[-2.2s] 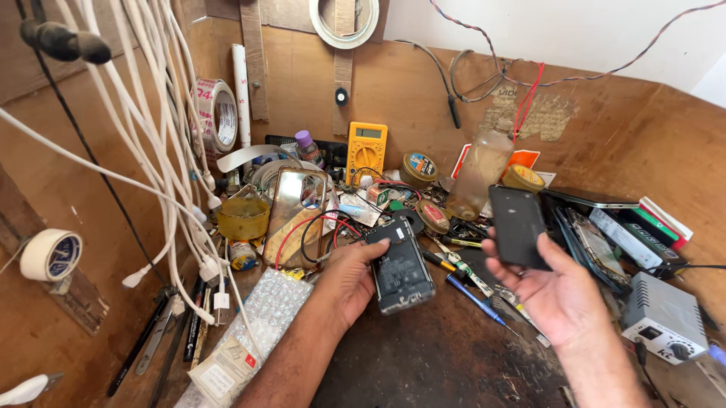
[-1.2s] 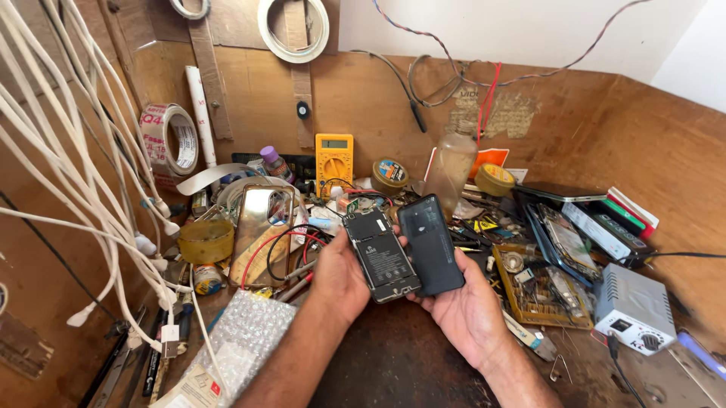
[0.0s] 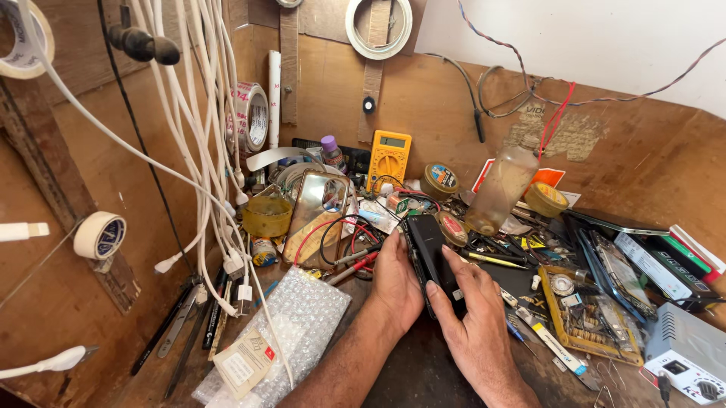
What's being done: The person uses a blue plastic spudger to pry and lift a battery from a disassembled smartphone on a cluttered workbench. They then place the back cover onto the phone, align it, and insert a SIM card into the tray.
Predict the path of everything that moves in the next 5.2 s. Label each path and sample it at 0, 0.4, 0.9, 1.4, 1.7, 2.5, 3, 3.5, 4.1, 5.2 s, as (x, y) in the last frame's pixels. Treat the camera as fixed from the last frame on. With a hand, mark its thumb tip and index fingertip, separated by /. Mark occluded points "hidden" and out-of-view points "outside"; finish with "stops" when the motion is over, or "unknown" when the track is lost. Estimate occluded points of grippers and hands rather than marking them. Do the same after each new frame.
black smartphone: (417, 270) (415, 267) (420, 267) (419, 262) (419, 264) (423, 258) (430, 262) (431, 273) (436, 273) (440, 283)
left hand: (394, 230)/(421, 222) (394, 229)/(424, 223) (410, 224)/(421, 227) (413, 233)/(427, 229) (410, 237)/(427, 231) (416, 229)/(424, 218) (428, 237)/(435, 226) (420, 220)/(417, 215) (412, 219)/(416, 218) (428, 237)/(432, 228)
right hand: (433, 289)/(448, 250) (426, 289)/(440, 252) (418, 297)/(428, 257) (441, 303)/(429, 271) (445, 305)/(427, 274) (463, 285)/(444, 292) (459, 288)/(447, 288) (452, 287)/(450, 283) (450, 293)/(454, 282) (454, 289)/(458, 275)

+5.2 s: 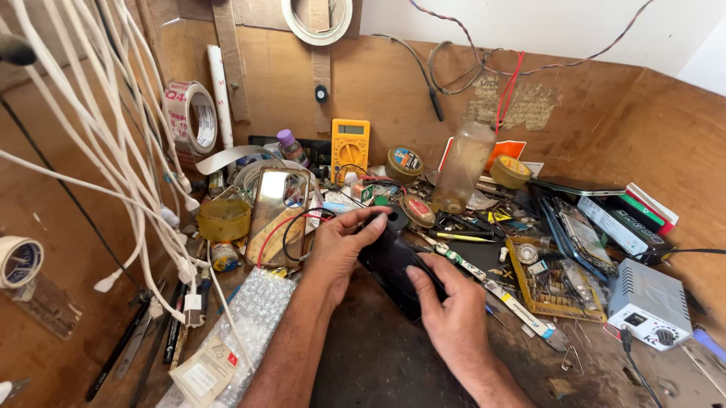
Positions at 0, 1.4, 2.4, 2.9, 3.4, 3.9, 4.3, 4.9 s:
black smartphone: (397, 267) (374, 253) (388, 259) (390, 259) (424, 249) (432, 241) (391, 241) (381, 240)
left hand: (382, 223)/(386, 213) (365, 223)/(374, 227) (355, 216)/(362, 219) (346, 214)/(354, 215) (413, 244)/(410, 225) (410, 236)/(407, 229) (392, 226)/(393, 215) (373, 214)/(383, 217)
right hand: (409, 272)/(414, 257) (376, 255)/(392, 253) (417, 272)/(419, 261) (408, 282)/(420, 262) (454, 260)/(460, 247) (445, 264)/(445, 265) (486, 253)/(480, 250) (540, 262)/(545, 255)

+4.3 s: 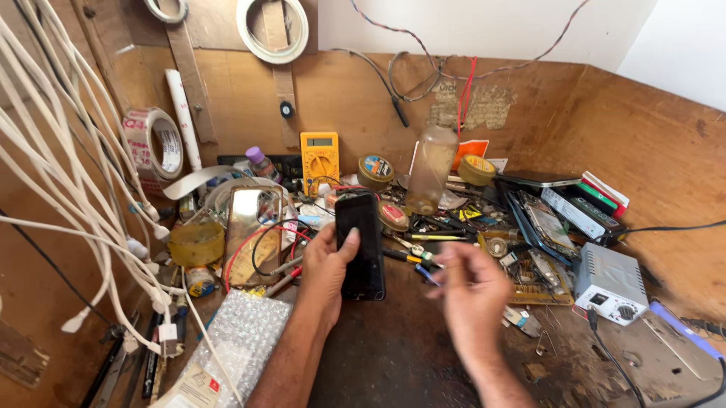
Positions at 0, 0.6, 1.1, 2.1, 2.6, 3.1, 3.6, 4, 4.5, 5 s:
black smartphone: (360, 246) (350, 246) (347, 247) (342, 246) (343, 246) (330, 246) (329, 244) (333, 246) stops
SIM tray with card: hidden hidden hidden (379, 257) (376, 309) stops
left hand: (359, 232)/(360, 221) (340, 221)/(351, 223) (336, 220)/(349, 220) (331, 219)/(341, 219) (336, 220)/(341, 221) (329, 223)/(336, 217) (327, 226)/(333, 218) (334, 226)/(336, 217) (335, 226)/(344, 215) (318, 222)/(331, 218)
right hand: (449, 250)/(444, 248) (504, 253)/(508, 246) (490, 256)/(500, 253) (388, 250)/(373, 247) (388, 251)/(386, 244) (343, 253)/(359, 261) (340, 239)/(356, 250) (337, 229)/(350, 238) (327, 220)/(344, 229) (345, 266)/(363, 264)

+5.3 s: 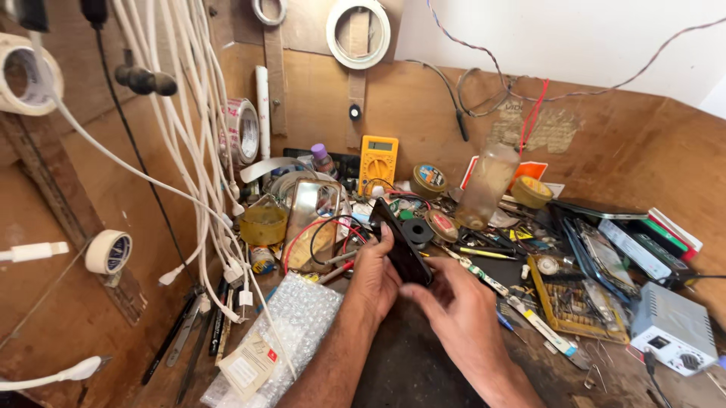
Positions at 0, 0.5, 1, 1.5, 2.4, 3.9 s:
black smartphone: (400, 244) (437, 244) (431, 249) (399, 237) (407, 248) (405, 250)
SIM tray with card: (439, 315) (439, 315) (439, 315) (439, 315) (467, 294) (433, 266)
left hand: (386, 224)/(399, 223) (434, 238)/(434, 223) (427, 231)/(429, 220) (356, 207)/(357, 200) (393, 225)/(391, 213) (387, 223)/(388, 205)
right hand: (407, 290)/(429, 267) (456, 226)/(459, 216) (451, 243)/(458, 238) (443, 301)/(450, 287) (472, 297)/(471, 291) (441, 268)/(443, 265)

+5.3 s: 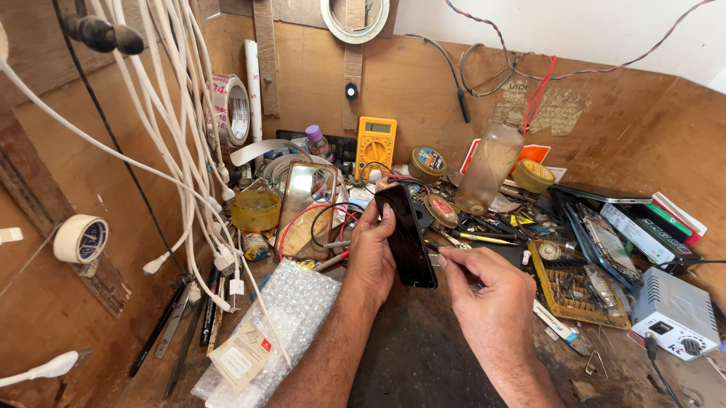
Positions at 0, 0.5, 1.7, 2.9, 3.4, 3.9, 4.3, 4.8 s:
black smartphone: (406, 237) (404, 236) (399, 232) stops
SIM tray with card: (436, 260) (433, 259) (432, 253) (423, 248) hidden hidden hidden hidden
left hand: (391, 206)/(396, 189) (387, 206)/(391, 189) (400, 207)/(398, 190) (409, 210)/(401, 192) (398, 207)/(391, 192) stops
right hand: (444, 260)/(444, 248) (439, 258)/(441, 248) (440, 257)/(443, 245) (428, 259)/(432, 245) (420, 272)/(426, 246) (423, 273)/(424, 247) (422, 271)/(427, 240) (414, 278)/(425, 241)

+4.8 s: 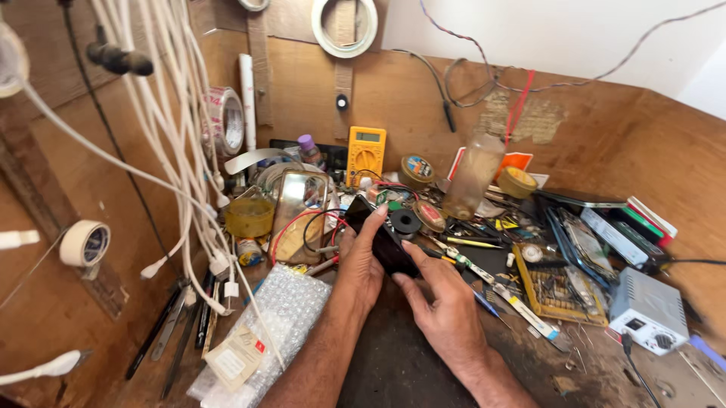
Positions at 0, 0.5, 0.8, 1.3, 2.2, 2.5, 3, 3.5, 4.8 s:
black smartphone: (382, 237) (393, 239) (396, 240) (399, 241) (403, 243) (403, 242) (403, 243) (401, 242) (391, 238)
small silver SIM tray: (533, 331) (533, 331) (533, 331) (533, 331) (533, 331) (533, 331) (533, 331) (530, 333) (420, 261)
left hand: (382, 210)/(381, 205) (383, 210)/(394, 205) (392, 213)/(393, 203) (404, 212)/(399, 207) (410, 213)/(403, 211) (410, 214)/(403, 213) (409, 216)/(403, 215) (407, 214)/(402, 213) (395, 213)/(393, 204)
right hand: (401, 280)/(410, 244) (441, 260)/(440, 256) (440, 261)/(441, 262) (531, 300)/(536, 299) (531, 333)/(540, 328) (536, 335)/(541, 330) (543, 325)/(544, 319) (523, 333)/(538, 329) (429, 260)/(428, 256)

